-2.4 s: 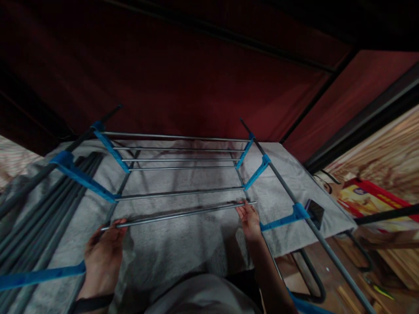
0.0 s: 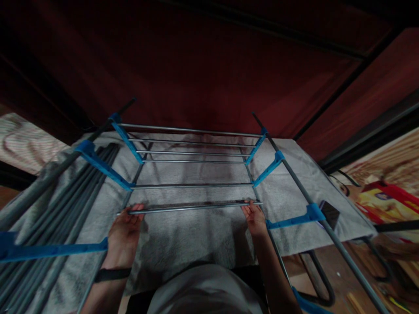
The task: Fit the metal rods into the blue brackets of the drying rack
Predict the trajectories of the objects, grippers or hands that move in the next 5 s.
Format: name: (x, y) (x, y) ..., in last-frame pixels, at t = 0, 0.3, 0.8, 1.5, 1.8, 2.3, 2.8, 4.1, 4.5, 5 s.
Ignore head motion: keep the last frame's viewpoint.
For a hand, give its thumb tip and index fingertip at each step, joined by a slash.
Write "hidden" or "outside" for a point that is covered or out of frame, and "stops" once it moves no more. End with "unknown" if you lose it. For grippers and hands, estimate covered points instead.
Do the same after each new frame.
gray metal rod: (192, 208) (192, 208) (188, 208) (181, 209) (186, 209) (187, 208) (188, 211) (187, 207) (187, 204) (185, 199)
left hand: (133, 214)/(130, 210) (140, 215)/(139, 209) (159, 212)/(156, 210) (180, 212)/(176, 209) (185, 213)/(182, 209) (193, 215)/(193, 213) (190, 217)/(192, 210) (181, 213)/(183, 207) (181, 209)/(183, 203) (180, 205)/(182, 200)
right hand: (251, 202)/(252, 203) (250, 202)/(251, 202) (244, 202)/(246, 201) (237, 202)/(239, 200) (233, 203)/(235, 202) (235, 203)/(237, 202) (236, 203)/(239, 201) (244, 182)/(246, 184) stops

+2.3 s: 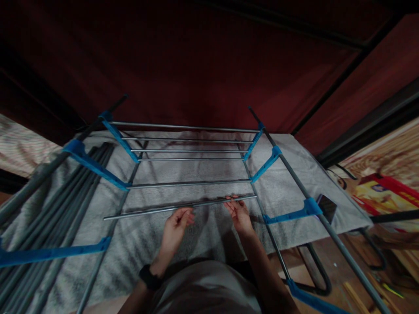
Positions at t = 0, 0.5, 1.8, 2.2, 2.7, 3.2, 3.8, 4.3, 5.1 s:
gray metal rod: (185, 207) (186, 209) (185, 205) (184, 202) (182, 198) (183, 196) (191, 185) (194, 179) (196, 176)
left hand: (191, 213)/(191, 211) (188, 215)/(190, 208) (178, 211)/(181, 205) (178, 208)/(180, 202) (177, 204)/(179, 198) (177, 201)/(179, 196) (174, 192)/(179, 188) (173, 182)/(178, 177) (99, 176)/(102, 172)
right hand: (232, 200)/(235, 198) (234, 199)/(237, 197) (242, 179)/(243, 180) (241, 178)/(243, 179) (241, 178)/(242, 178) (240, 177)/(243, 178) (234, 185)/(233, 183) (215, 183)/(208, 176) (217, 181)/(208, 176)

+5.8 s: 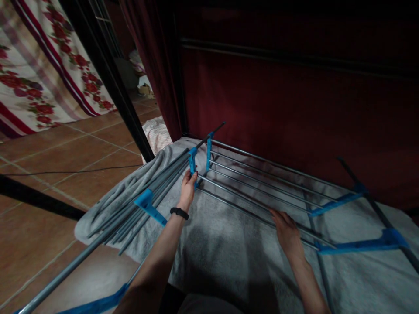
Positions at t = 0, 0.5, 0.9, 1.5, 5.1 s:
right hand: (279, 223)/(268, 211) (277, 226)/(266, 213) (277, 225)/(267, 213) (276, 224)/(267, 212) (269, 289)/(259, 278)

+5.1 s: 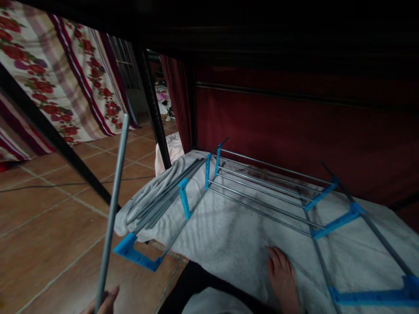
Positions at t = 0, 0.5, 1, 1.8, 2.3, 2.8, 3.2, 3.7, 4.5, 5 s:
gray metal rod: hidden hidden (235, 266) (243, 243) (248, 233) (254, 233) (263, 234) (269, 236) (257, 227) (247, 224)
right hand: (275, 268)/(266, 261) (270, 261)/(269, 250) (276, 254)/(274, 247) (306, 255)/(306, 255) (318, 252)/(319, 257) unknown

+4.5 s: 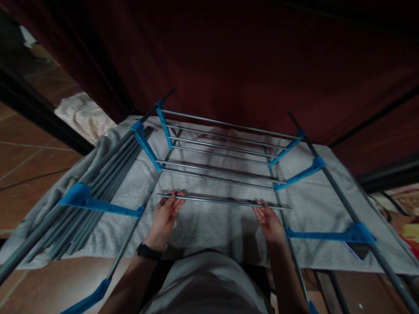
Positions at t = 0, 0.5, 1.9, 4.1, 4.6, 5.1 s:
gray metal rod: (224, 201) (213, 201) (179, 159) hidden hidden (223, 205)
left hand: (177, 195)/(173, 196) (170, 194)/(168, 193) (220, 189)/(221, 186) (187, 235)/(190, 222) (190, 238)/(192, 224) (191, 238)/(192, 224)
right hand: (264, 206)/(264, 204) (273, 207)/(274, 208) (238, 207)/(239, 205) unknown

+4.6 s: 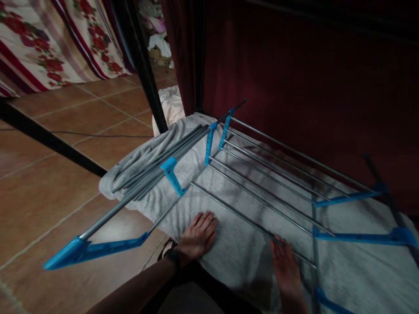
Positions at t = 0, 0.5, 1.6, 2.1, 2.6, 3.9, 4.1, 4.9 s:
gray metal rod: hidden (249, 220) (241, 209) (244, 213) (245, 214) (255, 221) (251, 216) (240, 205)
left hand: (213, 234)/(218, 222) (214, 235)/(218, 222) (214, 230)/(217, 218) (213, 228)/(217, 217) (212, 229)/(217, 217) (205, 182)/(205, 180) (200, 179)/(201, 176) (225, 194)/(228, 194)

